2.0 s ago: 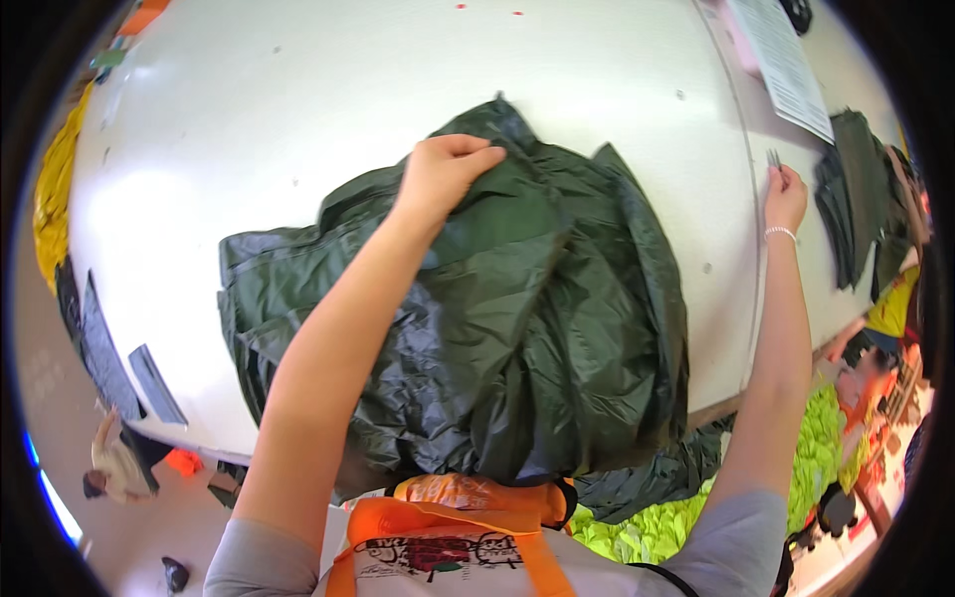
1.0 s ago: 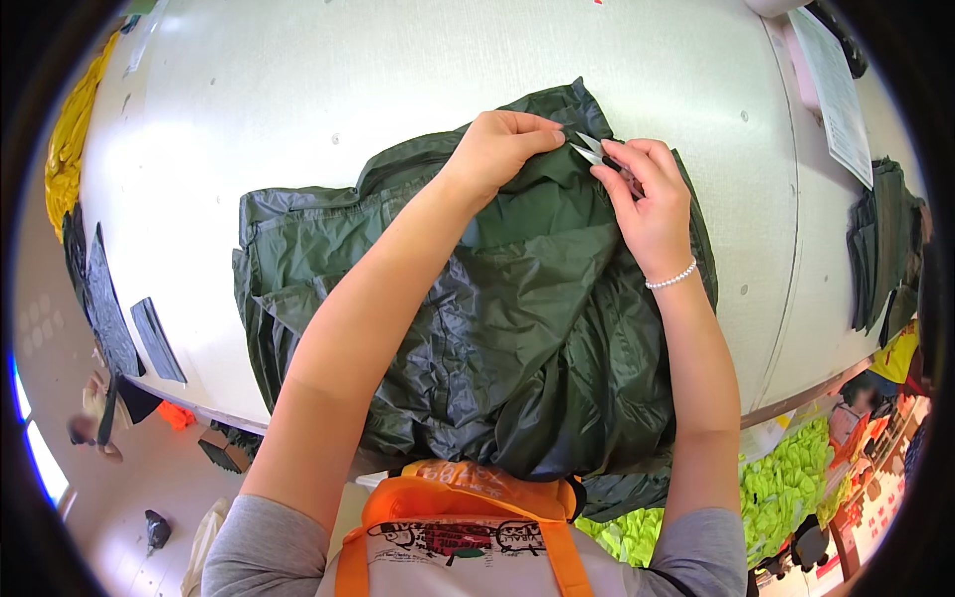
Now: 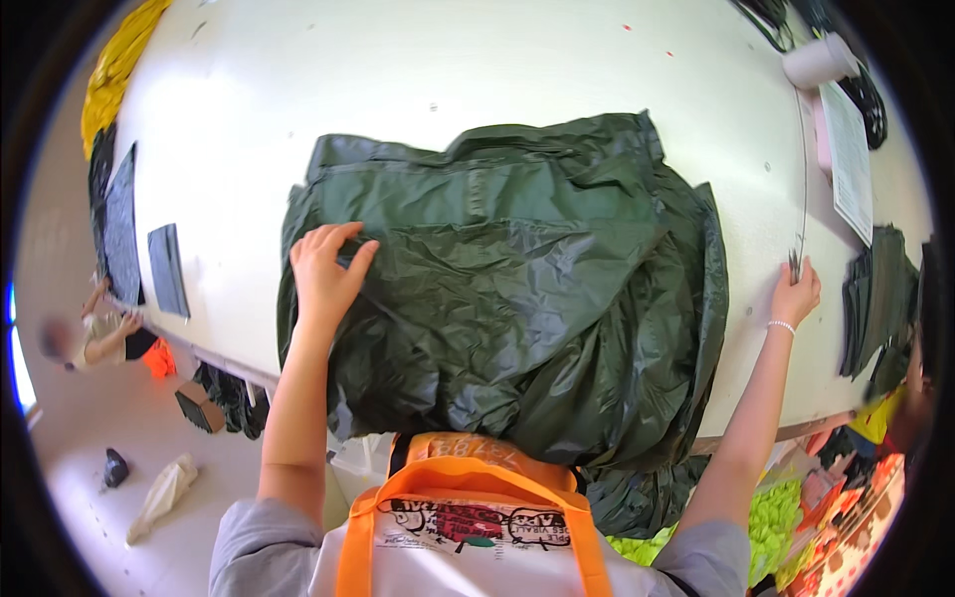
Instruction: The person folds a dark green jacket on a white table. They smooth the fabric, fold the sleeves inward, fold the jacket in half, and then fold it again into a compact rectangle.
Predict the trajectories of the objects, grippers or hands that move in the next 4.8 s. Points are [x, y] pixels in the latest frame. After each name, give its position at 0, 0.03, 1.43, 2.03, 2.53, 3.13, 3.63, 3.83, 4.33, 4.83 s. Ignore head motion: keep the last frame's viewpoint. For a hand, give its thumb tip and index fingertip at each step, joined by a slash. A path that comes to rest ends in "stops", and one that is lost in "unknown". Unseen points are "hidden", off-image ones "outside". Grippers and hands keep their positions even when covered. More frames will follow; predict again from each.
dark green jacket: [504, 287] [494, 289] [477, 301] [472, 296] stops
pink thread snips: [795, 267] [793, 257] [790, 270] [562, 155] [480, 178] [482, 176] [481, 175] [480, 176] [479, 176] [464, 176]
left hand: [374, 242]/[364, 228] [367, 253]/[356, 241] [507, 194]/[502, 174] [485, 162]/[479, 160] [488, 155]/[484, 155] [485, 153]/[482, 154] [488, 154]/[483, 155] [489, 153]/[483, 155] [490, 147]/[485, 152] [486, 138]/[483, 143]
right hand: [790, 256]/[799, 252] [785, 253]/[795, 246] [782, 271]/[794, 262] [593, 157]/[589, 142] [507, 186]/[515, 170] [511, 181]/[516, 169] [510, 181]/[515, 170] [508, 182]/[515, 171] [509, 179]/[515, 173] [494, 182]/[502, 173]

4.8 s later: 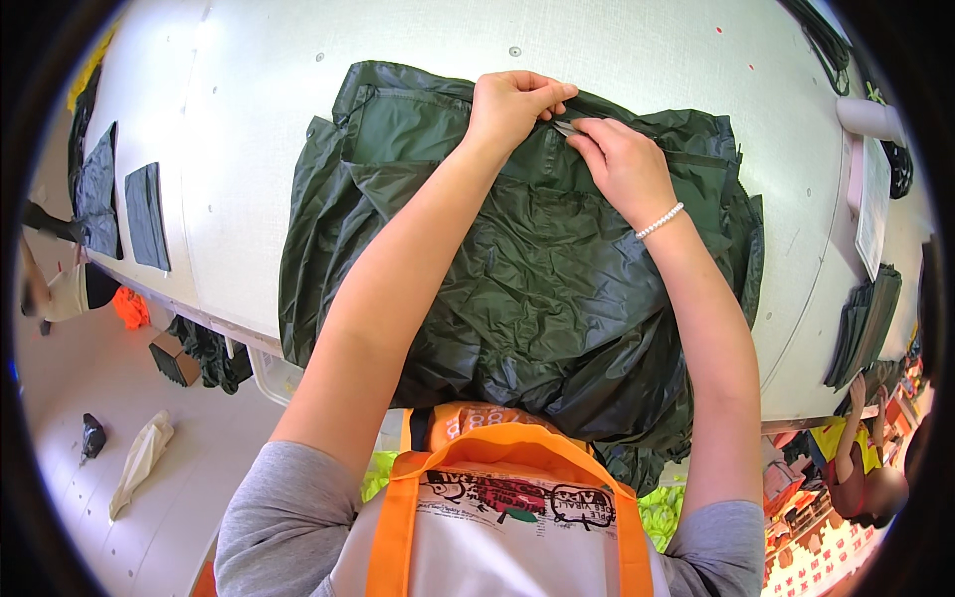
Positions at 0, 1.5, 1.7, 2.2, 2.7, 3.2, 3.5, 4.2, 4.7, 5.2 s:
dark green jacket: [522, 257] [510, 276] [510, 277] [509, 272] [522, 292] [508, 280] [495, 273] [511, 271] [514, 273] [529, 265]
pink thread snips: [570, 130] [783, 305] stops
left hand: [572, 92]/[563, 95] [408, 215]/[399, 205] [386, 149]/[378, 139] [519, 235]/[540, 201] [523, 283]/[533, 249] [520, 235]/[520, 216] [517, 231]/[520, 213] [518, 180]/[523, 155] [521, 132]/[520, 117] [487, 74]/[481, 71]
right hand: [574, 139]/[581, 132] [679, 232]/[675, 215] [658, 225]/[678, 194] [534, 336]/[538, 276] [537, 220]/[564, 222] [542, 212]/[551, 209] [541, 229]/[540, 214] [548, 187]/[556, 173] [546, 171]/[555, 151] [551, 145]/[562, 150]

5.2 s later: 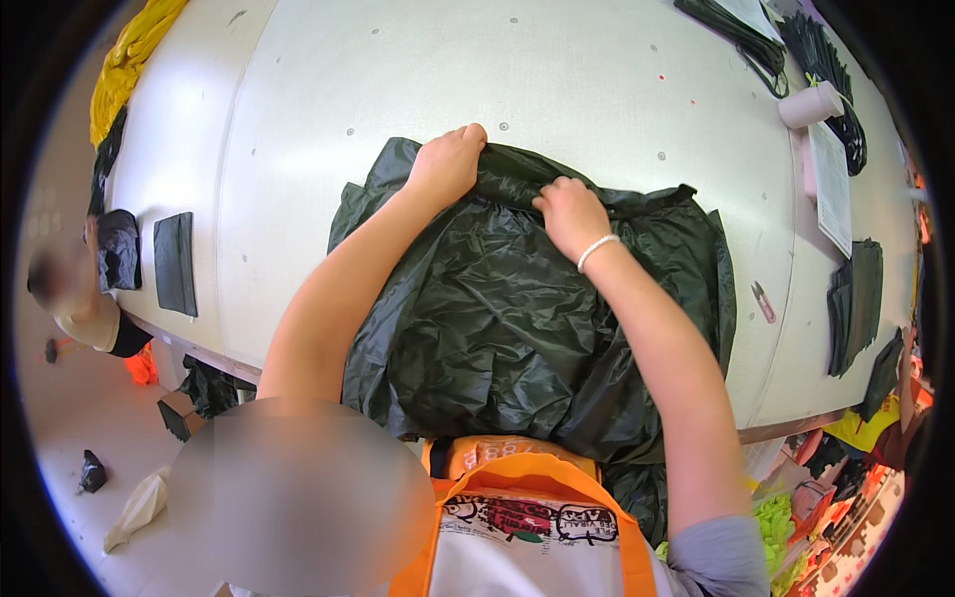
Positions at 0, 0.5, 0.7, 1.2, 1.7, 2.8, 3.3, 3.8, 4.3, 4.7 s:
dark green jacket: [530, 301] [519, 297] [518, 297] [535, 304] [551, 305] [563, 311] [539, 309] [481, 382] [446, 421] [443, 420]
pink thread snips: [762, 301] [762, 301] [762, 301] [762, 301] [762, 301] [762, 301] [755, 302] [391, 339] [303, 397] [308, 386]
left hand: [483, 147]/[479, 145] [449, 157]/[457, 145] [528, 186]/[536, 171] [590, 212]/[577, 170] [610, 204]/[602, 180] [406, 171]/[400, 175] [393, 210]/[393, 211] [370, 278]/[381, 264] [357, 297]/[376, 284] [353, 293]/[370, 280]
right hand: [537, 200]/[547, 203] [540, 177]/[550, 171] [553, 166]/[558, 153] [612, 189]/[597, 158] [620, 192]/[626, 187] [652, 203]/[660, 202] [758, 302]/[764, 297] [464, 284]/[471, 255] [392, 305]/[388, 280] [391, 298]/[396, 272]

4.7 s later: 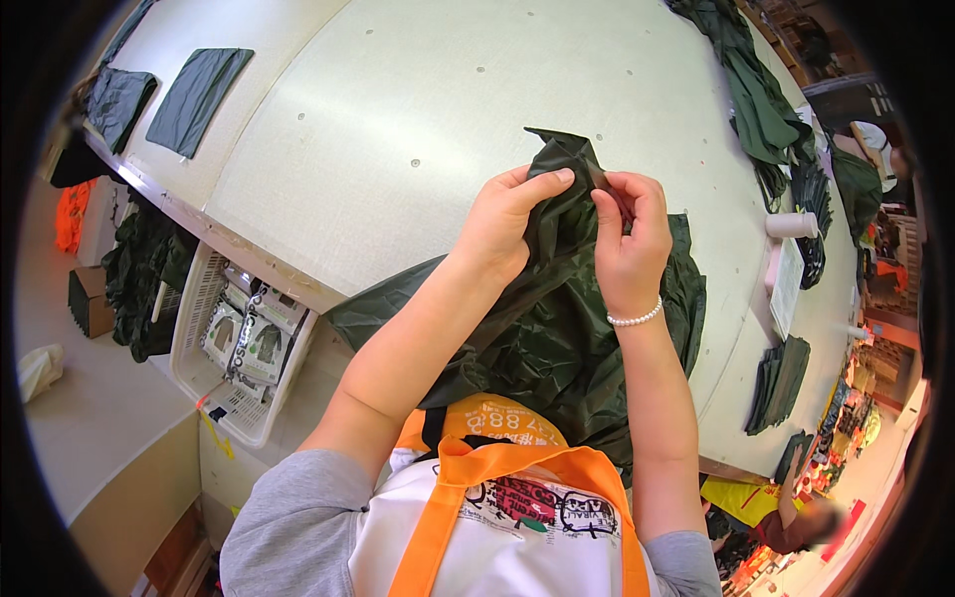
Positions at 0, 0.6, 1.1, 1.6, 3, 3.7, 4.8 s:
dark green jacket: [555, 321] [559, 309] [561, 288] [622, 311] [637, 314] [642, 304] [631, 595]
pink thread snips: [612, 197] [624, 179] [715, 268] [737, 272] [745, 291] [742, 322] [741, 345]
left hand: [564, 172]/[574, 172] [575, 176]/[577, 175] [577, 147]/[554, 96] [698, 257]/[699, 243] [702, 272]/[717, 272] [657, 270]/[649, 239] outside
right hand: [593, 192]/[613, 177] [604, 184]/[619, 173] [691, 259]/[701, 257] [705, 263]/[704, 261] [724, 285]/[720, 292] [735, 315]/[738, 320] [593, 406]/[654, 365]

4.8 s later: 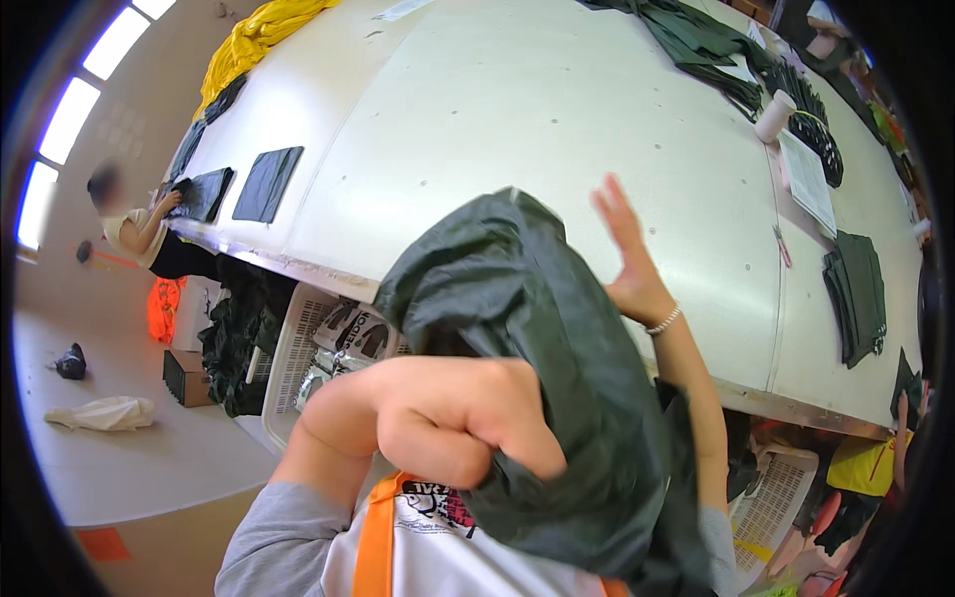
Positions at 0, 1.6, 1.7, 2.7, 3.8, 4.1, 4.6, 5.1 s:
dark green jacket: [560, 351] [503, 97] [484, 94] [539, 206] [532, 185] [533, 187] [537, 187] [549, 199]

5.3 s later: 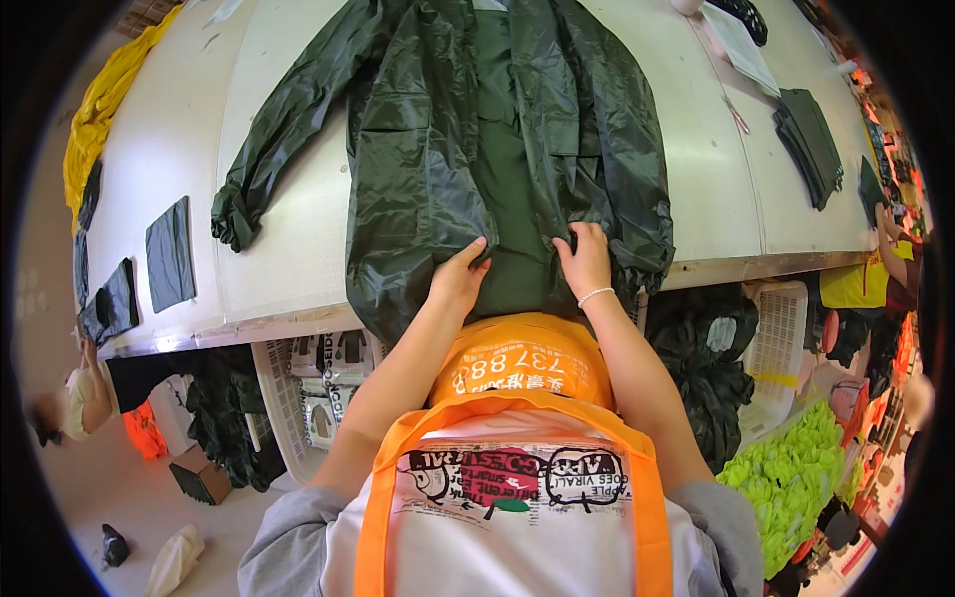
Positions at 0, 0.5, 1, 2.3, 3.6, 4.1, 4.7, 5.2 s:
dark green jacket: [497, 149] [496, 155] [491, 162] [500, 160] [505, 159] [507, 168] [504, 182] [504, 179]
left hand: [479, 239]/[474, 237] [490, 243]/[489, 243] [508, 240]/[516, 241] [532, 248]/[544, 252] [528, 208]/[540, 213] [507, 244]/[514, 244] [507, 276]/[512, 281] [492, 283]/[493, 280]
right hand: [558, 239]/[574, 222] [547, 235]/[563, 222] [592, 203]/[592, 214] [560, 252]/[558, 272] [538, 278]/[549, 278] [550, 294]/[547, 295] [533, 280]/[530, 284] [531, 281]/[527, 284]

